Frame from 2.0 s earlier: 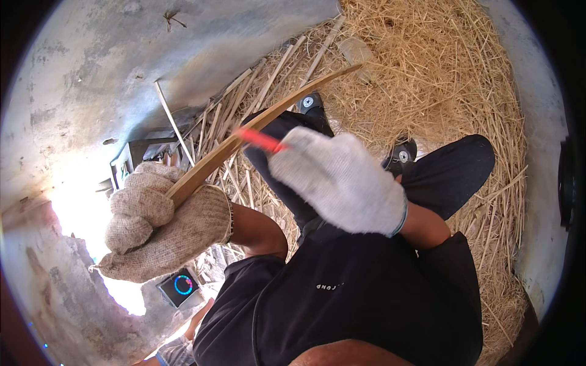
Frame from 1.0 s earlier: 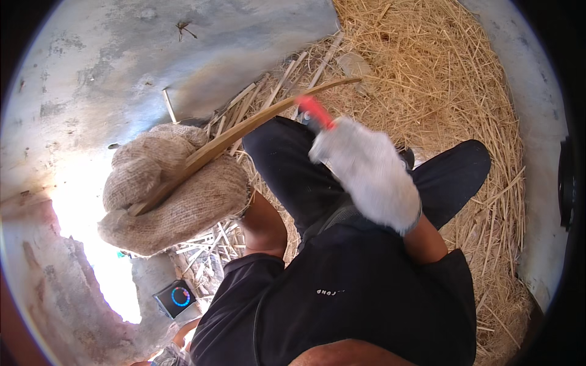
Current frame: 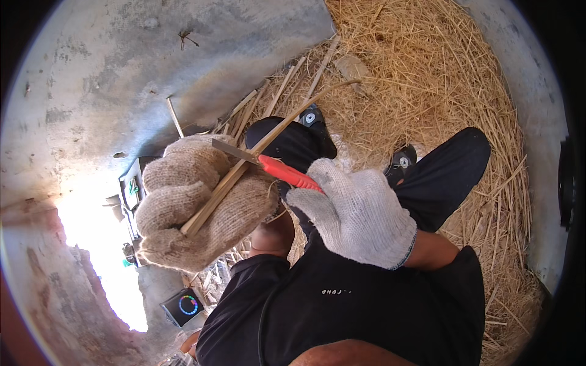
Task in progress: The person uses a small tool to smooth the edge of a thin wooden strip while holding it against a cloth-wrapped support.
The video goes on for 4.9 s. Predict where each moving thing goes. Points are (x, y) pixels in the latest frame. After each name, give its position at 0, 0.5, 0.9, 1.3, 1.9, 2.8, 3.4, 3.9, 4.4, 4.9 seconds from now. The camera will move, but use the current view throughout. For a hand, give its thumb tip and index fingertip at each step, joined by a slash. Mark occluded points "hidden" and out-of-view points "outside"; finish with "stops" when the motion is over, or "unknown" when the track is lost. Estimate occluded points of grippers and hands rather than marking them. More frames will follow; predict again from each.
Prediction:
thin bamboo strip: (262, 145) (269, 131) (273, 135) (274, 122) (288, 117) (300, 107) (278, 119) (276, 127) (285, 133) (283, 143)
red-handled knife: (275, 167) (362, 121) (312, 143) (343, 116) (364, 93) (332, 97) (382, 106) (299, 129) (372, 109) (300, 155)
left hand: (157, 232)/(141, 190) (169, 231)/(138, 197) (164, 231)/(141, 190) (159, 239)/(132, 192) (177, 252)/(170, 198) (121, 228)/(132, 180) (135, 218)/(142, 187) (149, 222)/(129, 186) (146, 219)/(156, 184) (164, 243)/(197, 218)
right hand: (301, 203)/(307, 194) (358, 148)/(364, 140) (321, 164)/(335, 160) (345, 141)/(347, 136) (366, 109)/(367, 115) (341, 106)/(342, 106) (385, 111)/(386, 118) (308, 151)/(315, 145) (372, 111)/(376, 118) (314, 178)/(317, 172)

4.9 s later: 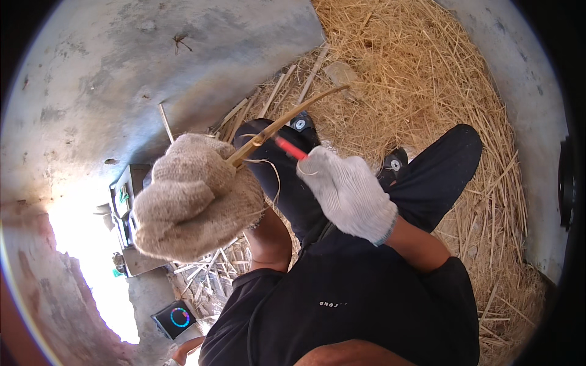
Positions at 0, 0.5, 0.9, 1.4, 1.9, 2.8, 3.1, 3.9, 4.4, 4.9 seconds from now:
thin bamboo strip: (272, 129) (283, 124) (267, 123) (251, 110) (263, 116) (275, 131) (316, 136) (317, 121) (275, 126) (267, 133)
red-handled knife: (289, 148) (366, 117) (287, 119) (309, 101) (343, 91) (282, 145) (336, 113) (366, 123) (290, 154) (351, 103)
left hand: (147, 234)/(183, 205) (158, 244)/(191, 218) (123, 241)/(158, 207) (98, 208)/(130, 192) (105, 219)/(143, 207) (158, 263)/(196, 225) (198, 271)/(247, 238) (181, 272)/(252, 234) (156, 258)/(195, 216) (153, 256)/(196, 224)
right hand: (304, 170)/(307, 166) (367, 121)/(366, 123) (295, 140)/(300, 137) (313, 108)/(326, 116) (349, 99)/(349, 106) (308, 168)/(305, 161) (342, 132)/(347, 128) (369, 133)/(372, 136) (297, 171)/(310, 166) (351, 117)/(354, 123)

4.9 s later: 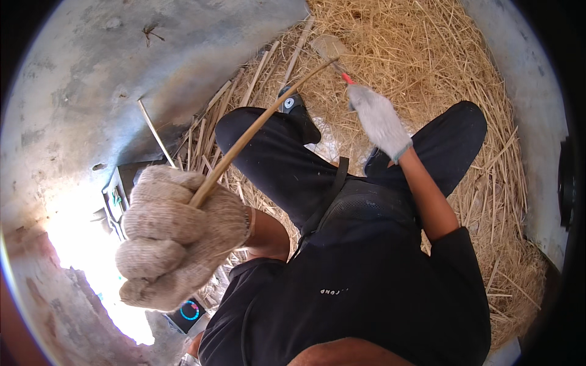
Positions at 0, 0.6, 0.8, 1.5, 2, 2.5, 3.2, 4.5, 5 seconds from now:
thin bamboo strip: (251, 131) (270, 117) (252, 103) (254, 109) (243, 113) (265, 145) (281, 167) (237, 167) (215, 165)
red-handled knife: (347, 79) (342, 73) (330, 70) (319, 70) (319, 50) (351, 88) (355, 85) (327, 63) (330, 69)
left hand: (143, 294)/(182, 251) (139, 291)/(184, 254) (103, 263)/(154, 238) (107, 238)/(148, 232) (107, 254)/(156, 230) (145, 271)/(166, 227) (200, 323)/(249, 261) (147, 260)/(177, 219) (140, 262)/(166, 225)
right hand: (348, 95)/(351, 100) (345, 78)/(349, 86) (332, 74)/(343, 83) (326, 80)/(331, 83) (326, 75)/(330, 81) (354, 94)/(358, 92) (357, 88)/(360, 90) (338, 71)/(347, 77) (338, 91)/(345, 106)

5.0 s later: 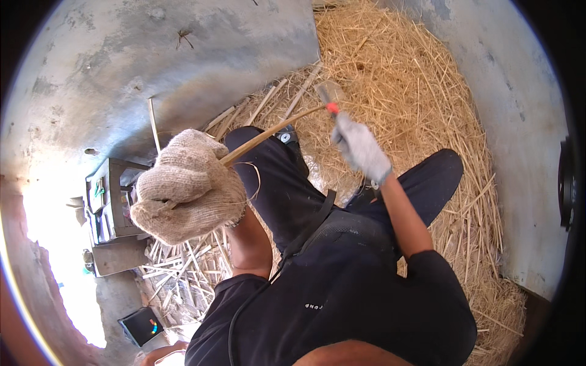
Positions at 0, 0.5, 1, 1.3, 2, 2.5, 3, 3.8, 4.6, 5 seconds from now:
thin bamboo strip: (264, 135) (299, 136) (268, 113) (270, 121) (255, 118) (260, 129) (287, 144) (238, 155) (266, 151) (268, 142)
red-handled knife: (331, 107) (350, 133) (289, 146) (347, 130) (303, 114) (317, 122) (357, 138) (302, 131) (320, 130) (351, 122)
left hand: (161, 206)/(198, 180) (229, 230)/(257, 197) (185, 215)/(219, 190) (211, 233)/(239, 205) (140, 215)/(189, 184) (167, 231)/(215, 204) (203, 253)/(248, 224) (171, 240)/(214, 199) (180, 247)/(226, 235) (157, 232)/(206, 217)
right hand: (335, 126)/(338, 141) (350, 137)/(350, 132) (295, 162)/(296, 156) (345, 135)/(350, 138) (308, 130)/(313, 130) (324, 147)/(325, 152) (352, 137)/(359, 144) (320, 145)/(321, 143) (326, 146)/(328, 143) (349, 134)/(354, 138)

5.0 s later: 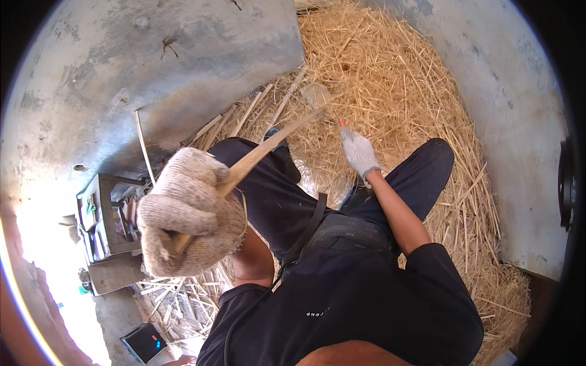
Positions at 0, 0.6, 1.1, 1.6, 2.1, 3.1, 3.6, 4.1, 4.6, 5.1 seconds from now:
thin bamboo strip: (266, 146) (255, 128) (257, 117) (268, 143) (277, 158) (265, 131) (273, 136) (273, 134) (267, 141) (267, 146)
red-handled knife: (342, 124) (308, 113) (337, 131) (295, 146) (323, 112) (321, 123) (287, 160) (320, 130) (293, 138) (317, 130)
left hand: (153, 248)/(204, 229) (148, 226)/(189, 218) (144, 202)/(178, 204) (156, 227)/(212, 216) (153, 221)/(206, 212) (140, 225)/(192, 215) (149, 240)/(222, 216) (140, 260)/(219, 217) (159, 264)/(210, 212) (148, 257)/(196, 201)
right hand: (341, 135)/(346, 140) (315, 121)/(317, 122) (336, 130)/(346, 147) (299, 165)/(300, 160) (329, 119)/(337, 131) (326, 128)/(336, 150) (302, 176)/(307, 176) (325, 150)/(324, 149) (304, 152)/(308, 151) (323, 141)/(319, 143)

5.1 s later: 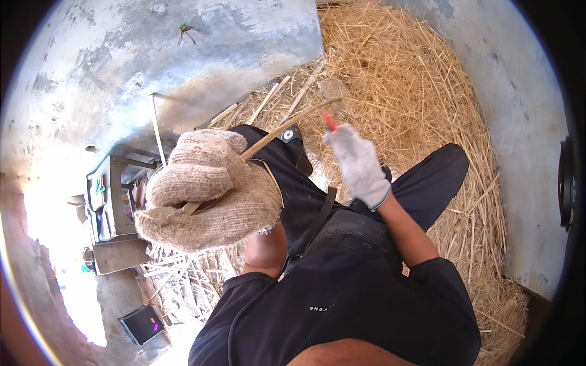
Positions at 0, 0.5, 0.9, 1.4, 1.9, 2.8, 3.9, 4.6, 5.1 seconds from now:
thin bamboo strip: (275, 133) (304, 133) (283, 129) (310, 112) (278, 132) (290, 137) (295, 135) (281, 128) (274, 131)
red-handled knife: (330, 123) (343, 107) (324, 106) (357, 131) (296, 138) (299, 136) (305, 135) (303, 150) (290, 133)
left hand: (146, 238)/(198, 184) (163, 258)/(257, 204) (146, 234)/(203, 187) (180, 185)/(223, 204) (138, 202)/(205, 187) (139, 213)/(210, 173) (157, 208)/(217, 204) (146, 226)/(174, 176) (159, 239)/(157, 183)
right hand: (335, 134)/(331, 136) (343, 113)/(347, 119) (329, 113)/(331, 119) (353, 127)/(360, 136) (305, 160)/(304, 157) (306, 157)/(308, 158) (307, 149)/(316, 150) (310, 172)/(313, 169) (297, 144)/(307, 144)

